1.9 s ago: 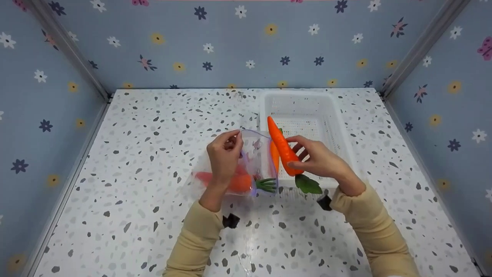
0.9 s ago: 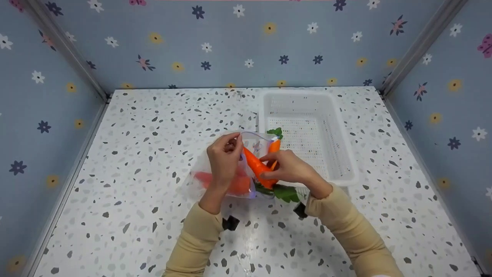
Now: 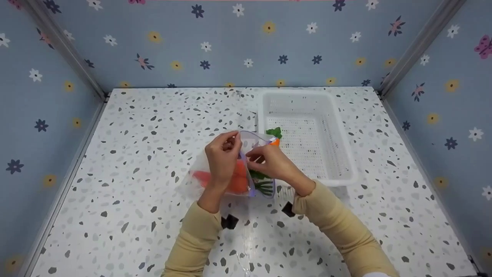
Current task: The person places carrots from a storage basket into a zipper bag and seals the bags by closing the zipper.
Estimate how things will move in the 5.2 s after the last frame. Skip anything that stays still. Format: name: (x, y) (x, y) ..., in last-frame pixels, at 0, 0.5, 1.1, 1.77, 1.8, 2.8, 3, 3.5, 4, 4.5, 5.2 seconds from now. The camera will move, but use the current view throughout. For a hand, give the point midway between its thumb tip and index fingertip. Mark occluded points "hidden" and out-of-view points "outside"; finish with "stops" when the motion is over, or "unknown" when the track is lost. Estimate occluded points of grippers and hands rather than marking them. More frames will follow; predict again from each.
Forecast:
orange carrot with short leaves: (275, 143) (275, 143) (275, 143) (275, 143) (275, 143) (272, 154) (272, 153) (277, 144) (281, 150) (278, 170) (262, 176)
right hand: (241, 157) (255, 146) (272, 137) (272, 145) (271, 146) (264, 156) (265, 155) (271, 149) (279, 157) (280, 179) (263, 183)

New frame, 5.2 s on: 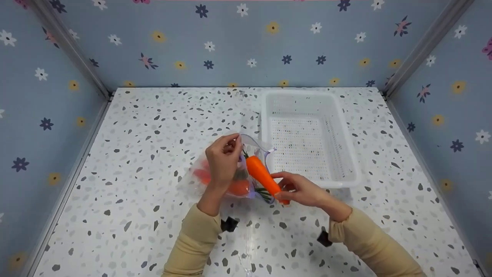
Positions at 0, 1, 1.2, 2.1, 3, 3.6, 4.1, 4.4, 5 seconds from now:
orange carrot with short leaves: (264, 177) (204, 173) (204, 173) hidden hidden hidden hidden hidden hidden
orange carrot with thin green stalks: (234, 187) (234, 187) (234, 187) (236, 183) (241, 182) (245, 181) (246, 181) (247, 181) (242, 181)
left hand: (236, 133) (235, 135) (234, 135) (236, 125) (232, 116) (264, 116) (266, 114) (265, 115) (261, 115)
right hand: (266, 183) (246, 172) (252, 169) (271, 144) (274, 122) (268, 112) (266, 114) (267, 114) (266, 108)

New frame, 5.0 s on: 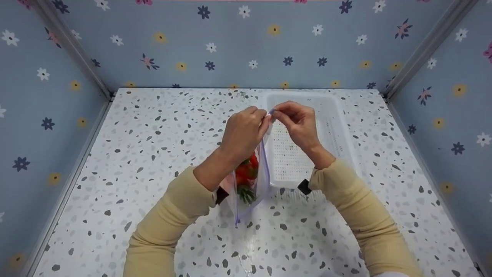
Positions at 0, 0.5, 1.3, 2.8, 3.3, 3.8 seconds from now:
clear zipper bag with purple seal: (247, 171) (249, 170) (252, 170) (257, 135) (252, 138) (239, 138)
orange carrot with thin green stalks: (244, 182) (247, 182) (253, 185) hidden hidden hidden
left hand: (263, 116) (263, 115) (265, 113) (219, 147) (213, 136) (202, 114)
right hand: (267, 109) (269, 109) (267, 102) (304, 75) (302, 79) (308, 89)

